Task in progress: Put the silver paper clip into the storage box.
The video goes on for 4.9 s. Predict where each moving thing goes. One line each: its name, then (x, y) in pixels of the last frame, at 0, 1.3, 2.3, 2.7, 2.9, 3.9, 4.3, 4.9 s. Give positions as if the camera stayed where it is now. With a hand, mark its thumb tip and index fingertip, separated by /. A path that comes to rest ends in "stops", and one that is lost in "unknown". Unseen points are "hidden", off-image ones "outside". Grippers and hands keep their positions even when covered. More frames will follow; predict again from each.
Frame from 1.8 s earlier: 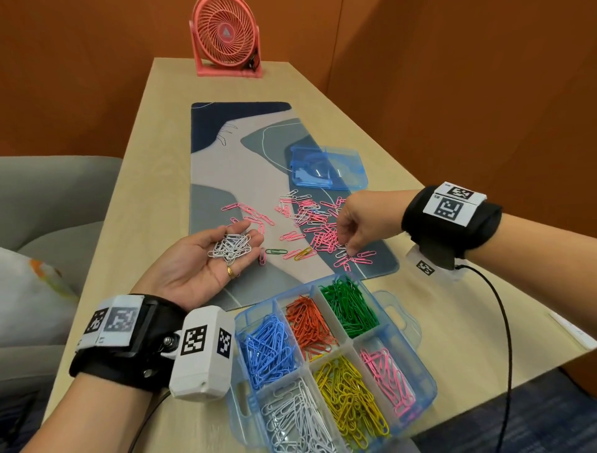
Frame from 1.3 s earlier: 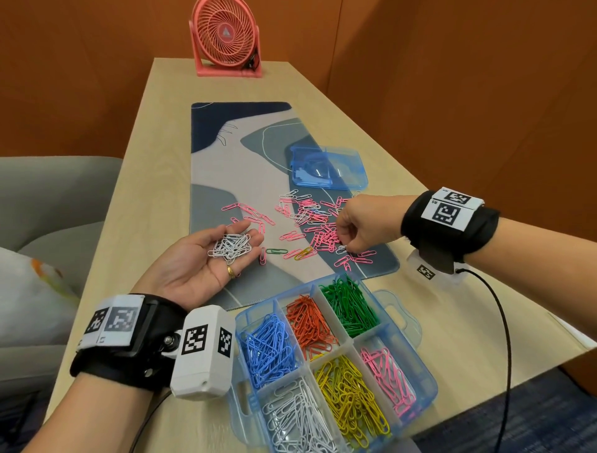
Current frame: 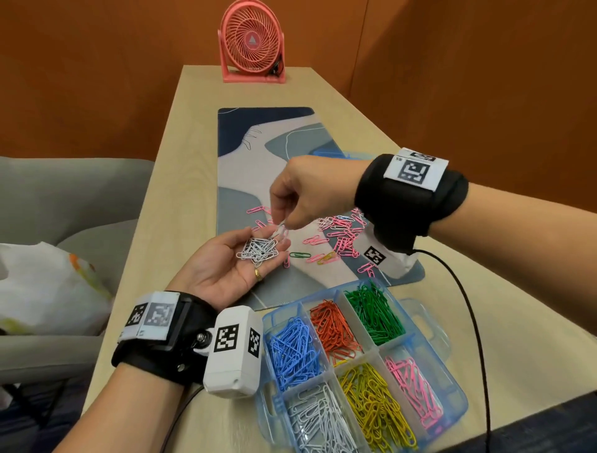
right hand: (281, 226)/(273, 222) (389, 234)/(390, 231) (289, 210)/(284, 213) (338, 203)/(332, 207) (333, 210)/(334, 211) (347, 218)/(345, 216) (348, 211)/(350, 219) (262, 228)/(253, 229)

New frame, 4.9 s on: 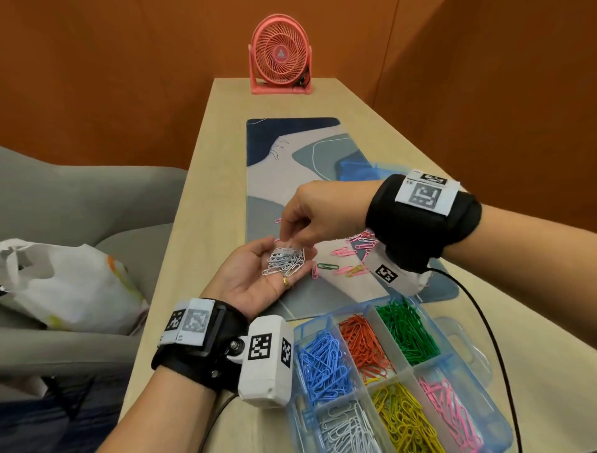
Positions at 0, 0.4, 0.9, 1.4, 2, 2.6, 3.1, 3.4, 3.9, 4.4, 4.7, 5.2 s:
silver paper clip: hidden hidden hidden hidden hidden hidden (359, 238) (361, 239) (360, 233) (281, 236) hidden hidden
right hand: (292, 239)/(283, 240) (347, 216)/(339, 220) (353, 226)/(351, 225) (350, 218)/(347, 219) (310, 219)/(302, 223) (356, 231)/(357, 234) (369, 230)/(364, 234) (367, 239)/(365, 238) (365, 233)/(360, 230) (293, 240)/(279, 234) (317, 209)/(311, 211) (334, 219)/(328, 219)

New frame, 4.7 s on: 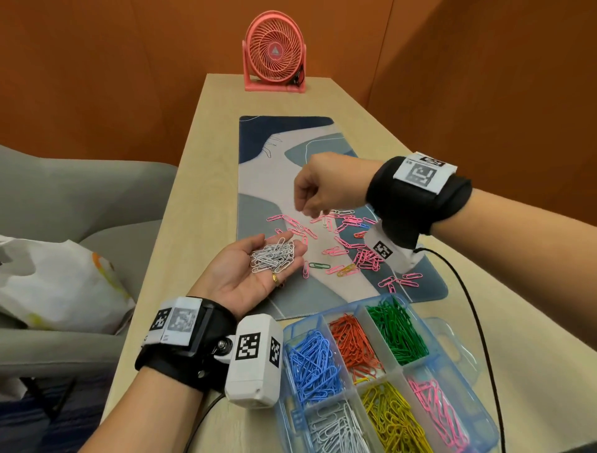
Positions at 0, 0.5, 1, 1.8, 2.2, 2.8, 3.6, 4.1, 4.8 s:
silver paper clip: hidden hidden hidden (329, 209) (328, 210) (321, 197) hidden hidden hidden
right hand: (310, 208)/(303, 210) (327, 218)/(320, 218) (338, 203)/(337, 206) (330, 206)/(328, 206) (333, 204)/(330, 207) (323, 203)/(320, 198) (340, 194)/(332, 199) (352, 210)/(353, 214) (316, 212)/(302, 222)

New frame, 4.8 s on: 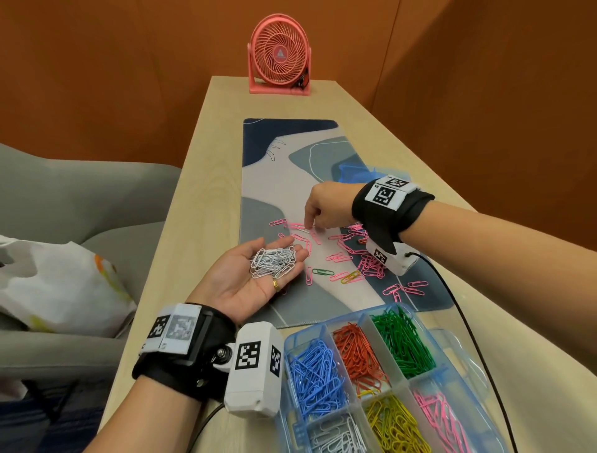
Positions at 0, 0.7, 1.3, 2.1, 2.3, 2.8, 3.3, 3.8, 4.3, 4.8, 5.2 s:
silver paper clip: hidden hidden (307, 222) (292, 209) (262, 240) hidden hidden hidden hidden hidden hidden
silver paper clip: hidden hidden hidden hidden hidden hidden hidden (405, 216) (406, 223) (324, 231) hidden
left hand: (266, 241)/(296, 243) (266, 241)/(296, 243) (266, 241)/(296, 244) (267, 241)/(297, 243) (273, 242)/(295, 241) (273, 242)/(300, 243) (270, 243)/(298, 243) (285, 256)/(305, 244) (272, 242)/(299, 243) (280, 249)/(304, 244) (277, 243)/(303, 244)
right hand: (319, 217)/(306, 227) (319, 206)/(322, 210) (312, 229)/(317, 219) (293, 216)/(289, 210) (272, 235)/(264, 236) (368, 210)/(363, 216) (394, 232)/(395, 230) (414, 215)/(406, 214) (406, 222)/(412, 220) (324, 238)/(315, 230) (290, 244)/(279, 242)

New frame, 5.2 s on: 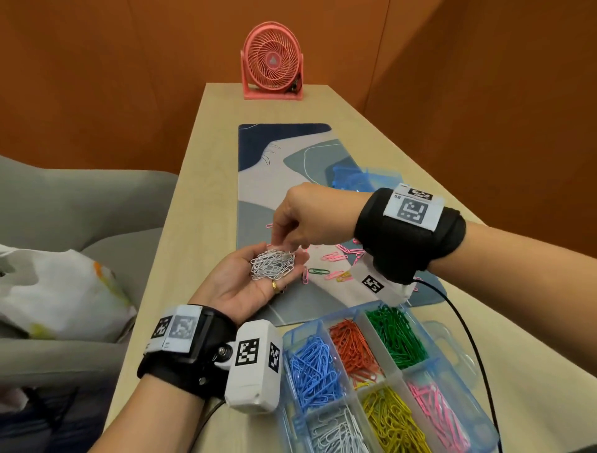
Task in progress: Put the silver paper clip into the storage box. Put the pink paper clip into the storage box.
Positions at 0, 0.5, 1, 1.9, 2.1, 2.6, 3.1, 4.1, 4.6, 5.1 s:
bunch of silver paper clips: (272, 264) (260, 261) (250, 282) (263, 295) (270, 301) (294, 335) (303, 367) stops
blue plastic storage box: (379, 390) (379, 390) (369, 396) (343, 333) (347, 335) stops
left hand: (273, 245)/(299, 245) (260, 245)/(285, 240) (253, 262)/(283, 257) (271, 274)/(295, 276) (278, 280)/(298, 279) (291, 305)/(320, 311) (301, 295)/(313, 300) (226, 215)/(242, 216) (230, 220)/(243, 218) (236, 230)/(264, 230)
right hand: (286, 245)/(275, 243) (409, 322)/(404, 320) (409, 367)/(417, 369) (381, 308)/(389, 315) (350, 306)/(348, 306) (311, 347)/(307, 322) (321, 323)/(314, 327) (315, 217)/(310, 217) (309, 241)/(311, 238) (261, 221)/(256, 221)

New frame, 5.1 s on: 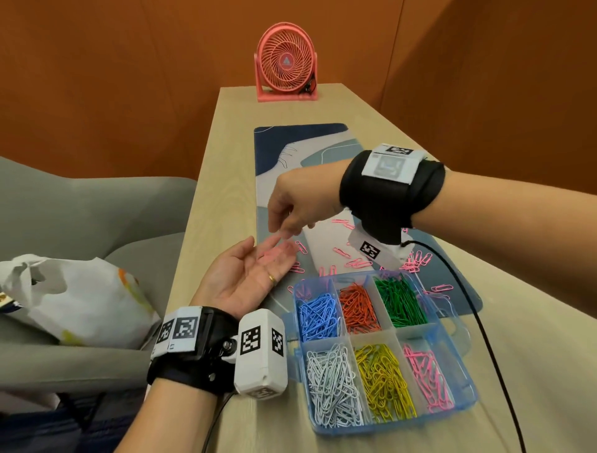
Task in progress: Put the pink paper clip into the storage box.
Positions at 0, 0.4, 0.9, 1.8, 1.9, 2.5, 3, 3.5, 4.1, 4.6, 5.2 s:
bunch of pink paper clips: (271, 253) (265, 252) (250, 267) (258, 265) (259, 265) (261, 258) (249, 258) (266, 262) (269, 265) stops
left hand: (257, 238)/(285, 237) (261, 255)/(265, 233) (253, 240)/(254, 237) (256, 241)/(262, 231) (255, 240)/(267, 233) (247, 237)/(273, 231) (244, 239)/(256, 231) (258, 238)/(281, 237) (262, 240)/(284, 239) stops
right hand: (282, 228)/(277, 228) (297, 268)/(286, 251) (288, 265)/(289, 254) (301, 249)/(299, 244) (301, 248)/(298, 244) (269, 232)/(265, 234) (301, 266)/(297, 262) (338, 272)/(317, 269) (323, 251)/(323, 247) (317, 281)/(312, 271) (318, 281)/(315, 279)

